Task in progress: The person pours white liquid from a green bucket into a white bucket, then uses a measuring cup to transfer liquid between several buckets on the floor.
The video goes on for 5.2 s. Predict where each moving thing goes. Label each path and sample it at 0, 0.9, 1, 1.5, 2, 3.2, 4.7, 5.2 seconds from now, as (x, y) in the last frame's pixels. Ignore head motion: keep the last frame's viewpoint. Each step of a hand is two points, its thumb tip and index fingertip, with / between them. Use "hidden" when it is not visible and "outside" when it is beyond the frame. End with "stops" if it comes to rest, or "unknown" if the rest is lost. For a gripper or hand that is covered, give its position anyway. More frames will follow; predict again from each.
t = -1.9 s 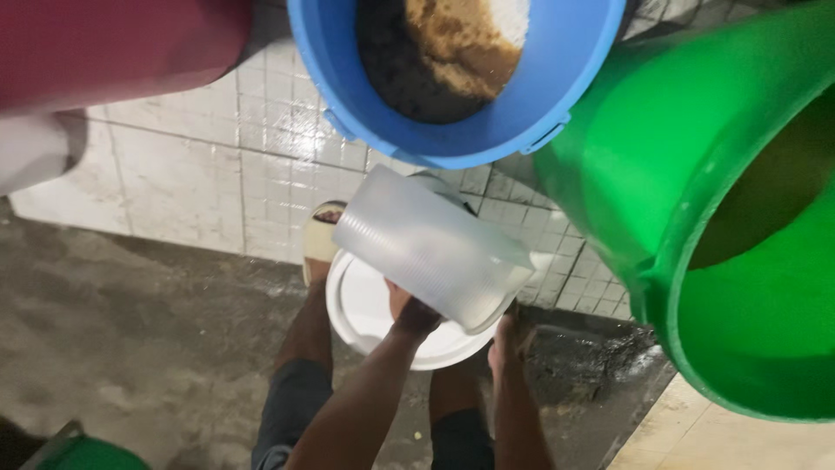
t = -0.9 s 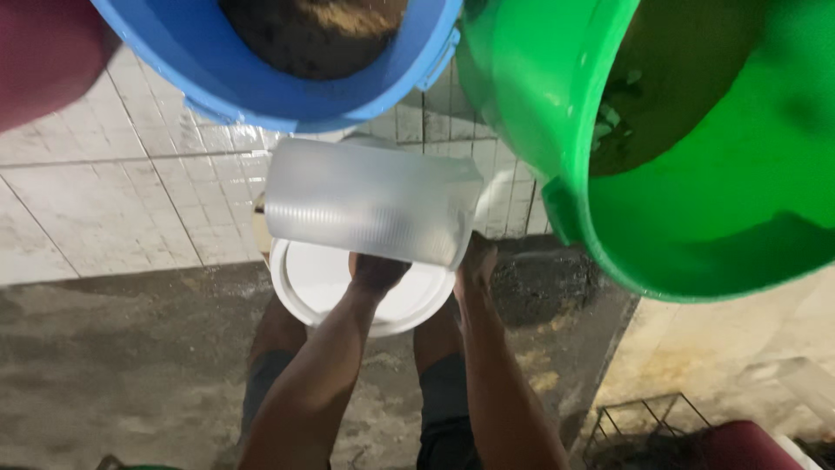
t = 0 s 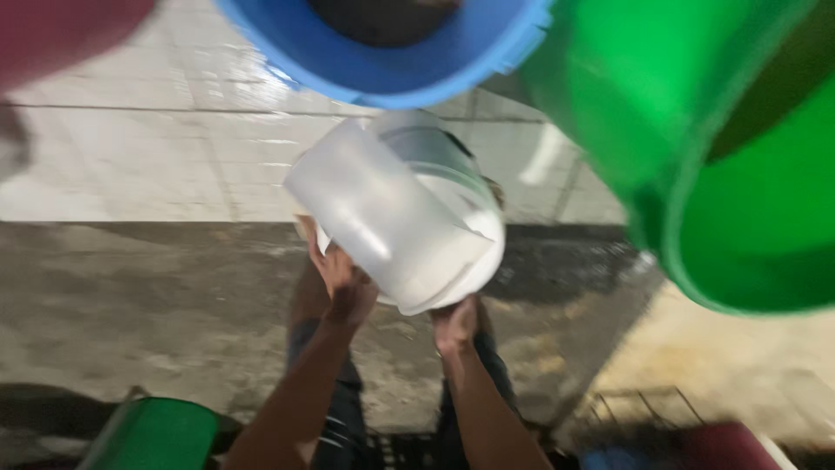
translucent plastic measuring jug: (385, 215) (271, 219) (283, 244) (280, 282) (423, 200) (401, 132) (55, 166) outside
white bucket with wire handle: (420, 202) (398, 202) (399, 200) (399, 199) (407, 188) (407, 239) stops
round white bucket lid: (415, 242) (430, 234) (428, 231) (401, 223) (374, 224) (415, 241) (291, 266) outside
left hand: (388, 249)/(369, 225) (347, 236)/(321, 234) (351, 253)/(333, 254) (372, 298)/(350, 290) (465, 215)/(449, 189) (448, 189)/(438, 159) (96, 326)/(37, 262) outside
right hand: (470, 281)/(451, 278) (495, 257)/(487, 250) (512, 234)/(508, 229) (492, 248)/(481, 248) (480, 261)/(490, 238) (475, 264)/(493, 275) (380, 326)/(410, 304) outside

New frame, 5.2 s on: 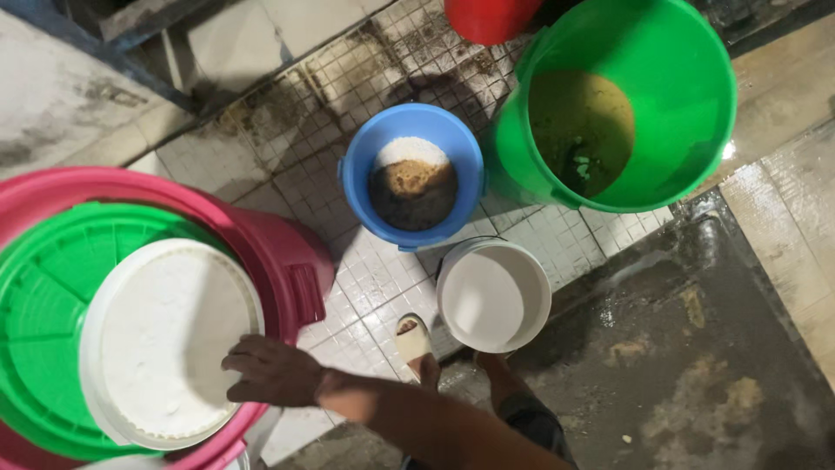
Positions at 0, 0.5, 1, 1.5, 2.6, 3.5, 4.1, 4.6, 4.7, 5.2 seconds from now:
translucent plastic measuring jug: (124, 463) (424, 365) (589, 349) (519, 397) (532, 264) (523, 259) (513, 266) (525, 271) (528, 278) (565, 299)
white bucket with wire handle: (492, 295) (492, 295) (501, 289) (527, 275) stops
round white bucket lid: (172, 343) (151, 313) stops
left hand: (307, 428)/(288, 435) (425, 397)/(411, 388) (496, 250)/(485, 237) (487, 132)/(465, 132) (468, 100)/(453, 98) (464, 102)/(447, 101) (457, 99)/(440, 97) (456, 95)/(441, 97) (456, 97)/(441, 98) (470, 107)/(453, 100)
right hand: (238, 397)/(223, 393) (441, 408)/(443, 395) (577, 385)/(551, 374) (540, 420)/(526, 421) (559, 269)/(530, 285) (566, 227)/(535, 245) (554, 253)/(527, 272) (531, 282)/(513, 289) (532, 289)/(515, 295) (569, 333)/(549, 340)

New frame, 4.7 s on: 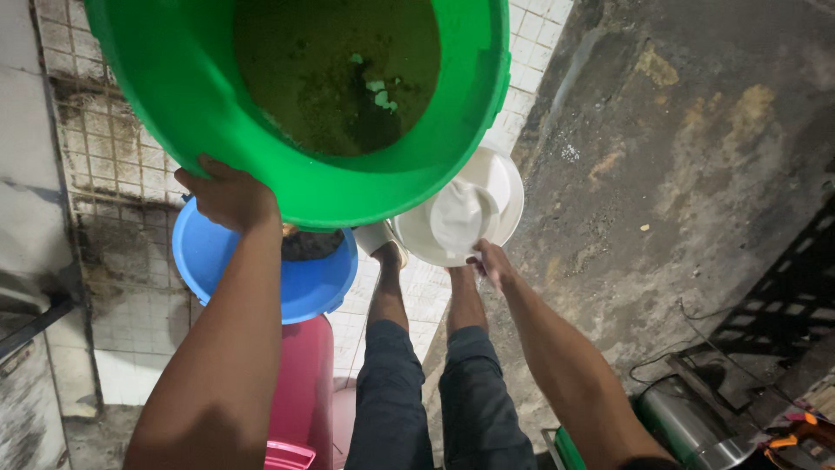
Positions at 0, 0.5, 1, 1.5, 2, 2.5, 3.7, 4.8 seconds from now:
translucent plastic measuring jug: (462, 219) (504, 246) (484, 220) (483, 239) (459, 203) (512, 242) (445, 216) (503, 248)
left hand: (201, 156)/(192, 164) (229, 149)/(207, 150) (261, 152)/(254, 161) (265, 149)/(264, 161) (259, 147)/(254, 156) (252, 150)/(234, 156) (208, 167)/(178, 181) (239, 156)/(219, 162)
right hand: (472, 234)/(461, 243) (526, 289)/(513, 299) (516, 249)/(527, 262) (467, 218)/(524, 210) (427, 166)/(488, 163) (528, 270)/(520, 270) (457, 173)/(448, 195) (529, 290)/(530, 307)

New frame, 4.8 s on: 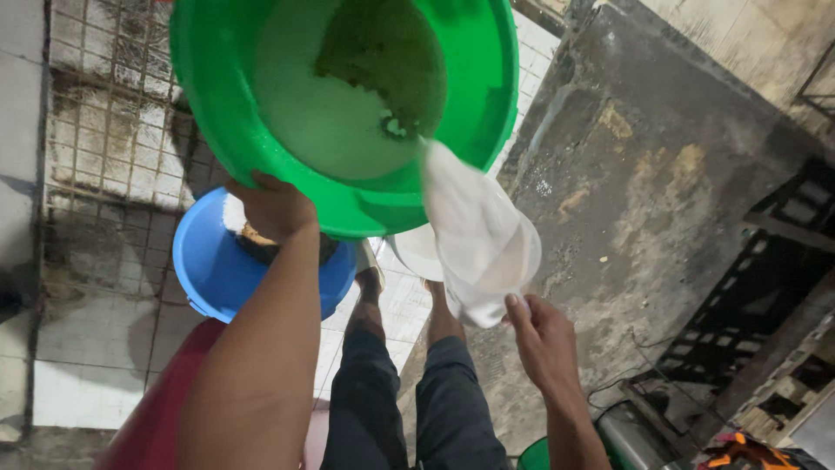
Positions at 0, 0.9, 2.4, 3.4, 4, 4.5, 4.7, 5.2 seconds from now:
translucent plastic measuring jug: (491, 265) (464, 206) (429, 233) (484, 275) (473, 237) (455, 224) (474, 224) (464, 242)
left hand: (257, 169)/(235, 172) (269, 168)/(251, 172) (204, 186)/(155, 200) (238, 173)/(208, 175) (268, 173)/(247, 179) (266, 171)/(245, 171) (264, 172)/(246, 175) (221, 175)/(176, 189)
right hand: (512, 301)/(511, 318) (432, 176)/(477, 182) (436, 171)/(421, 198) (504, 304)/(494, 313) (465, 271)/(511, 288) (403, 173)/(461, 188) (479, 211)/(527, 229) (473, 265)/(468, 267)

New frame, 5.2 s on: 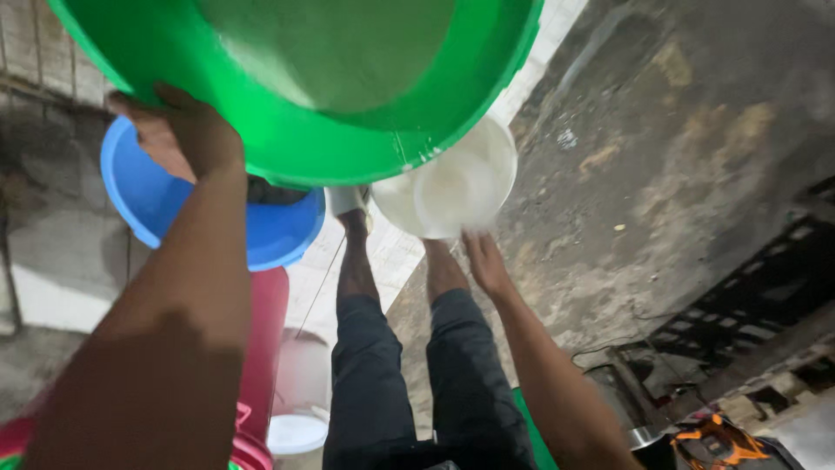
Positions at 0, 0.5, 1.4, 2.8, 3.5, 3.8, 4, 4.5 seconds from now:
translucent plastic measuring jug: (458, 195) (427, 178) (426, 178) (413, 178) (465, 226) (458, 193) (428, 176) (434, 181)
left hand: (154, 77)/(96, 91) (113, 98)/(76, 114) (125, 100)/(112, 106) (178, 74)/(159, 77) (176, 79)/(140, 84) (159, 84)/(104, 95) (138, 90)/(67, 98) (105, 108)/(33, 115)
right hand: (464, 224)/(460, 223) (441, 101)/(425, 131) (450, 167)/(438, 176) (387, 178)/(461, 214) (478, 317)/(512, 277) (467, 225)/(463, 226) (453, 147)/(439, 171) (425, 84)/(406, 101)

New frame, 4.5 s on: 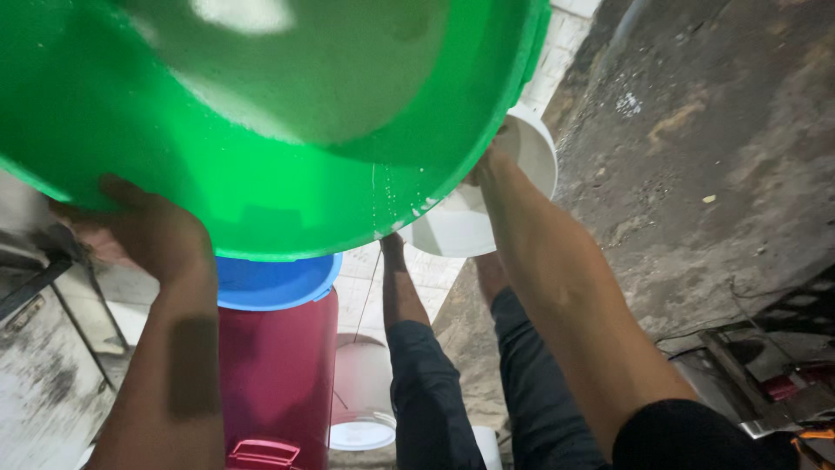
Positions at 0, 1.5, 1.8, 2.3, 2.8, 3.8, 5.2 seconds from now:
translucent plastic measuring jug: (463, 193) (496, 288) (453, 297) (396, 283) (479, 239) hidden (452, 194)
left hand: (108, 185)/(46, 205) (140, 143)/(103, 150) (156, 149)/(121, 149) (158, 148)/(144, 149) (158, 153)/(139, 151) (96, 180)/(88, 186) (100, 156)/(41, 166)
right hand: (438, 83)/(419, 106) (527, 371)/(529, 354) (454, 384)/(516, 403) (311, 209)/(416, 251) (511, 352)/(560, 345) (428, 67)/(411, 95) (480, 213)/(478, 207)

